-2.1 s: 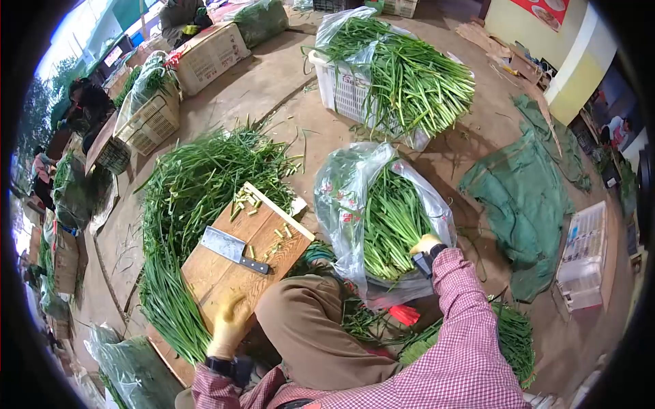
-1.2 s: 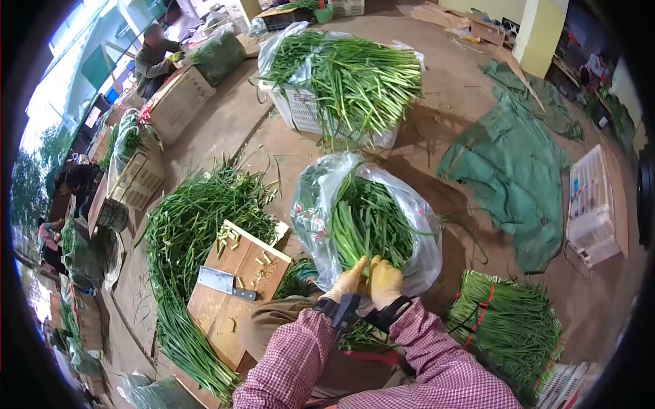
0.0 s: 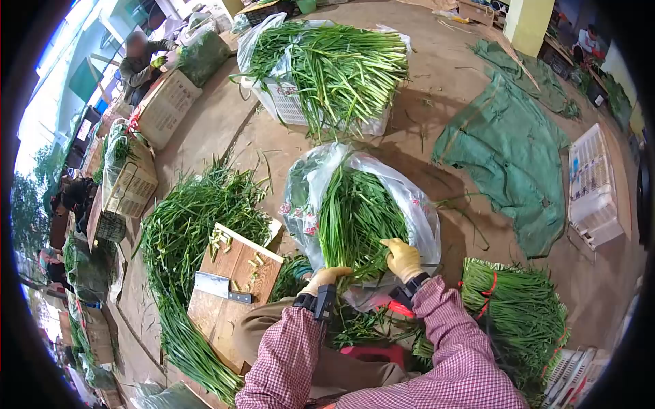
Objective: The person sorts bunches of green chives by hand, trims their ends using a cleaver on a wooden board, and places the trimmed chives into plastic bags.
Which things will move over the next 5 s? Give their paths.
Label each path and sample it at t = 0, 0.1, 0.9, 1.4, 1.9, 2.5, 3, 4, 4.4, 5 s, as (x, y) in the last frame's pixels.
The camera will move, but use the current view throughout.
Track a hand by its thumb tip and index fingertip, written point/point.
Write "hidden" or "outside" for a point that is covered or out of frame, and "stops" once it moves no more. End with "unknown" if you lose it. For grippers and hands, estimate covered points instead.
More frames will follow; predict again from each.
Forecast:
bunch of green chives: (338, 233) (338, 234) (339, 232) (338, 234) (304, 260) (189, 330) (159, 352) (138, 323) (143, 324) (120, 364)
left hand: (349, 268)/(353, 271) (349, 269)/(352, 274) (346, 271)/(353, 274) (348, 270)/(354, 274) (296, 304)/(308, 310) (214, 385)/(227, 378) outside/(239, 398) (174, 356)/(149, 328) (176, 341)/(161, 322) (140, 365)/(136, 360)
right hand: (389, 250)/(383, 242) (380, 251)/(379, 243) (361, 273)/(359, 263) (367, 271)/(371, 250) (353, 267)/(368, 241) (276, 361)/(267, 329) (142, 363)/(148, 357) (151, 355)/(143, 342) (161, 349)/(139, 330) (200, 381)/(175, 354)

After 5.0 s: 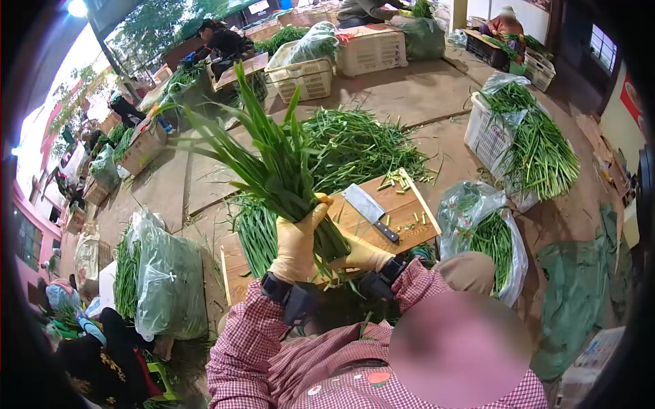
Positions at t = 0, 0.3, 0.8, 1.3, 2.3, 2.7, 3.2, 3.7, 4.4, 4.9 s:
bunch of green chives: (287, 184) (272, 197) (242, 214) (239, 224) (223, 255) (220, 258) (229, 266) (230, 283) (225, 273) (221, 269)
left hand: (328, 206)/(324, 198) (316, 216)/(314, 209) (267, 216)/(272, 214) (252, 224)/(263, 224) (172, 233)/(178, 232) (166, 239)/(171, 236) (171, 244)/(178, 243) (170, 245)/(179, 251) (158, 237)/(163, 241) (156, 239)/(160, 236)
right hand: (331, 267)/(322, 226) (336, 289)/(327, 269) (350, 291)/(350, 288) (353, 244)/(338, 229) (368, 295)/(363, 304) (357, 304)/(360, 275) (333, 304)/(337, 302) (335, 309)/(312, 281) (321, 306)/(313, 260) (341, 310)/(336, 293)

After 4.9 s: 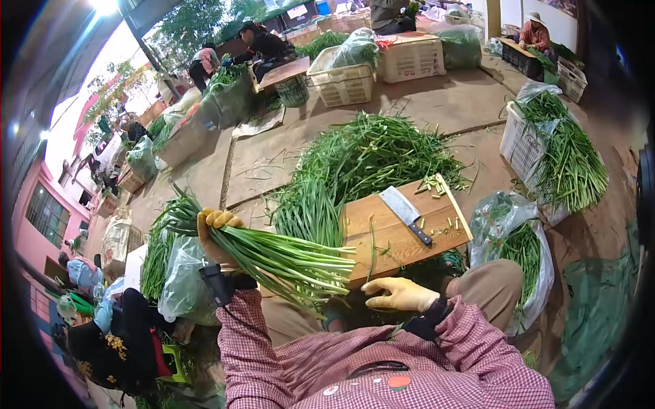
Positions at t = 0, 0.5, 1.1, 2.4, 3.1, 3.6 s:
bunch of green chives: (258, 253) (251, 258) (231, 254) (311, 234) (317, 229) (317, 229)
left hand: (199, 217)/(204, 214) (192, 225)/(197, 226) (193, 217)/(202, 215) (286, 237)/(266, 241) (316, 247)/(282, 239) (359, 242)/(355, 222)
right hand: (370, 302)/(367, 287) (382, 324)/(389, 317) (378, 311)/(375, 308) (311, 270)/(328, 274) (371, 281)/(372, 269) (491, 340)/(486, 340)

